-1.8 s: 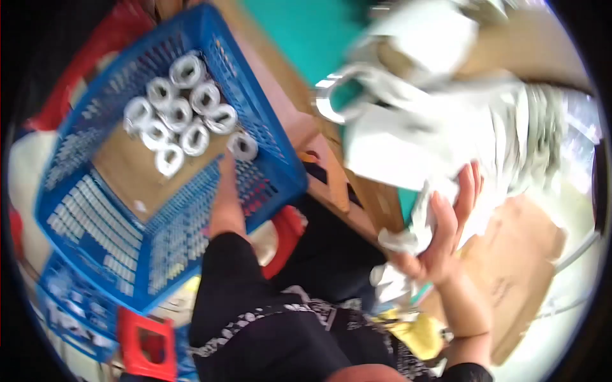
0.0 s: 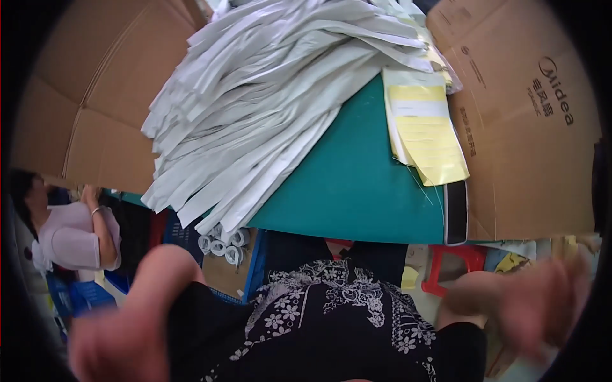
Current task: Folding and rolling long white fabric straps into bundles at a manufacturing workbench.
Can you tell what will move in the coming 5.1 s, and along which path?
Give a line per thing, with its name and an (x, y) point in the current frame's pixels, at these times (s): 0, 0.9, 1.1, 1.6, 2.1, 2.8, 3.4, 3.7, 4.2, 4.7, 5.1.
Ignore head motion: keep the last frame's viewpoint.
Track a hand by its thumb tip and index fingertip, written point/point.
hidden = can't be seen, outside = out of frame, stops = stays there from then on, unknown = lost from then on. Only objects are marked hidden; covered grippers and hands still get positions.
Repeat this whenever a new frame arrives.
long white strap with metal clasp: (287, 167) (339, 148) (346, 158) (371, 166) (331, 201) (328, 224) (345, 221) (343, 226) (349, 213) (345, 214) (338, 232)

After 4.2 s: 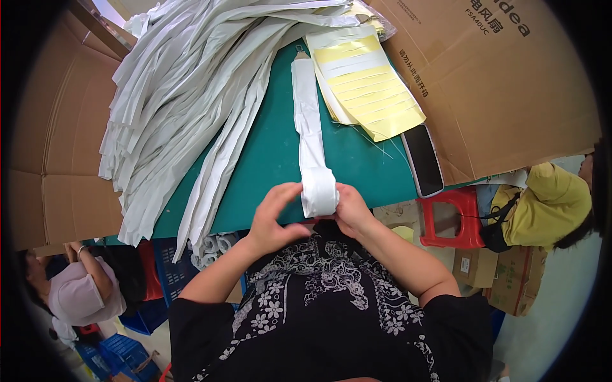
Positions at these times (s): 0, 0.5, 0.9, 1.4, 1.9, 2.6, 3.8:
long white strap with metal clasp: (318, 186) (312, 189) (310, 209) (316, 183) (324, 159) (397, 73) (380, 85)
left hand: (300, 208)/(300, 194) (313, 225)/(313, 219) (303, 199)/(317, 210) (314, 177)/(321, 171) (314, 147)/(322, 145) (350, 57)/(347, 58) (352, 48)/(346, 44)
right hand: (321, 185)/(308, 188) (320, 199)/(310, 170) (315, 211)/(301, 190) (320, 158)/(297, 135) (333, 186)/(337, 164) (399, 91)/(402, 87) (373, 108)/(380, 95)

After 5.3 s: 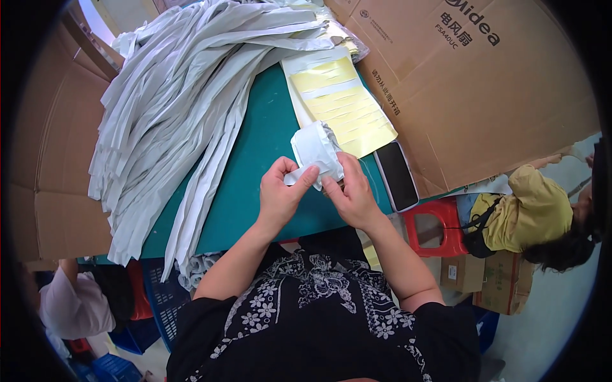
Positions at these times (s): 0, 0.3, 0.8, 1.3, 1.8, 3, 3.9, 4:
long white strap with metal clasp: (317, 153) (307, 162) (302, 179) (289, 174) (293, 169) (308, 240) (292, 232) (290, 232)
white adhesive strip: (299, 175) (303, 182) (297, 192) (296, 175) (312, 176) (304, 247) hidden hidden
left hand: (314, 169)/(299, 178) (315, 176)/(311, 173) (304, 193)/(302, 186) (290, 206)/(297, 183) (288, 198)/(291, 175) (297, 243)/(311, 227) (288, 221)/(290, 212) (291, 222)/(292, 212)
right hand: (325, 178)/(333, 153) (324, 176)/(323, 162) (322, 182)/(320, 184) (302, 208)/(303, 193) (302, 202)/(303, 184) (315, 227)/(304, 236) (304, 200)/(294, 214) (304, 200)/(293, 214)

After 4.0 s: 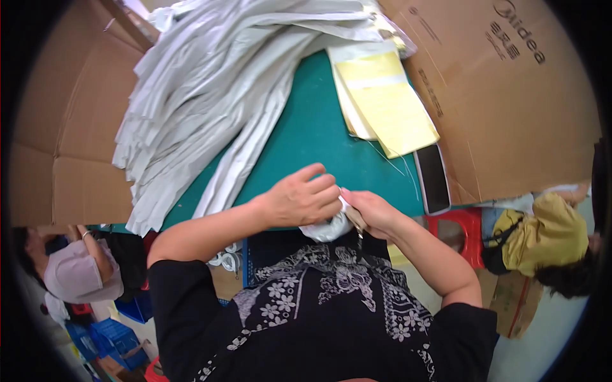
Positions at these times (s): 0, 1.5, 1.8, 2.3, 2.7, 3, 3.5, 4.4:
long white strap with metal clasp: (327, 222) (129, 101) stops
long white strap with metal clasp: (241, 158) (298, 158) (308, 160) (305, 182) (312, 198) (318, 194) (341, 186) (326, 187)
left hand: (326, 211)/(329, 201) (299, 200)/(303, 190) (308, 230)/(327, 229) (290, 189)/(304, 189) (308, 176)/(320, 185) (309, 157)/(328, 180) (329, 206)/(335, 193) (317, 165)/(332, 176)
right hand: (341, 190)/(327, 203) (307, 162)/(296, 169) (312, 152)/(302, 161) (306, 158)/(301, 158) (322, 191)/(331, 188) (322, 194)/(329, 190) (339, 186)/(329, 190) (328, 194)/(319, 191)

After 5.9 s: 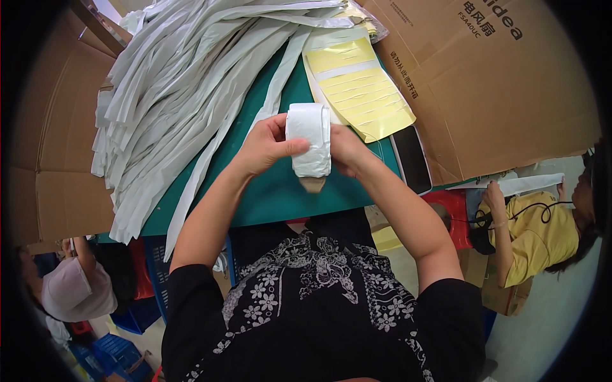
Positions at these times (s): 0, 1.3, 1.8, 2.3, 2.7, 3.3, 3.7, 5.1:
long white strap with metal clasp: (309, 141) (393, 75) (394, 75) (383, 73) (348, 94) (336, 134) (337, 136) (314, 151)
white adhesive strip: (346, 70) (355, 67) (363, 61) (256, 29) (332, 115) (330, 151) (304, 149) (317, 154)
left hand: (310, 149)/(312, 127) (339, 75)/(335, 68) (351, 67)/(343, 63) (235, 10)/(249, 11) (343, 122)/(336, 133) (331, 159)/(329, 165) (316, 154)/(306, 145) (306, 168)/(298, 153)
right hand: (307, 136)/(299, 132) (402, 90)/(394, 82) (403, 89)/(394, 82) (385, 85)/(379, 79) (355, 110)/(362, 87) (348, 146)/(342, 130) (339, 161)/(344, 144) (324, 181)/(323, 164)

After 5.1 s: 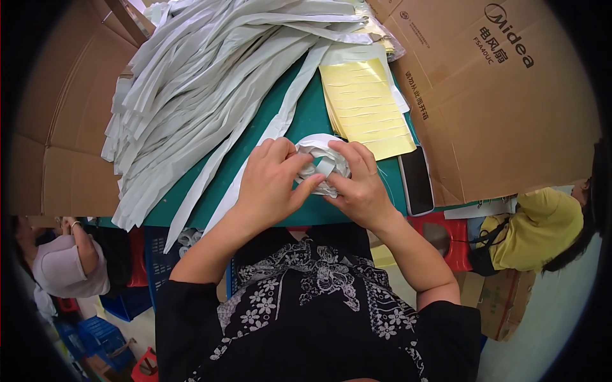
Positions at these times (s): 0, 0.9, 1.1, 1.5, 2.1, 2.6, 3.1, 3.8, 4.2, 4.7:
long white strap with metal clasp: (322, 164) (327, 185) (325, 189) (323, 187) (321, 187) (315, 213) (88, 101) (102, 121) stops
long white strap with metal clasp: (278, 127) (278, 127) (278, 127) (278, 127) (278, 127) (278, 127) (278, 127) (263, 154) (286, 172) (274, 182)
white adhesive strip: (325, 167) (317, 168) (318, 199) hidden hidden hidden hidden hidden hidden hidden
left hand: (313, 179)/(307, 164) (316, 195)/(318, 181) (313, 198)/(321, 187) (309, 192)/(326, 175) (322, 207)/(331, 187) (307, 207)/(315, 191) (91, 108)/(72, 102) (249, 202)/(234, 186) (251, 214)/(247, 193) (257, 239)/(266, 234)
right hand: (329, 194)/(330, 177) (330, 201)/(324, 189) (330, 195)/(325, 189) (334, 175)/(318, 180) (340, 174)/(321, 182) (328, 189)/(309, 206) (337, 162)/(321, 166) (268, 150)/(293, 157) (281, 166)/(278, 171) (272, 176)/(272, 166)

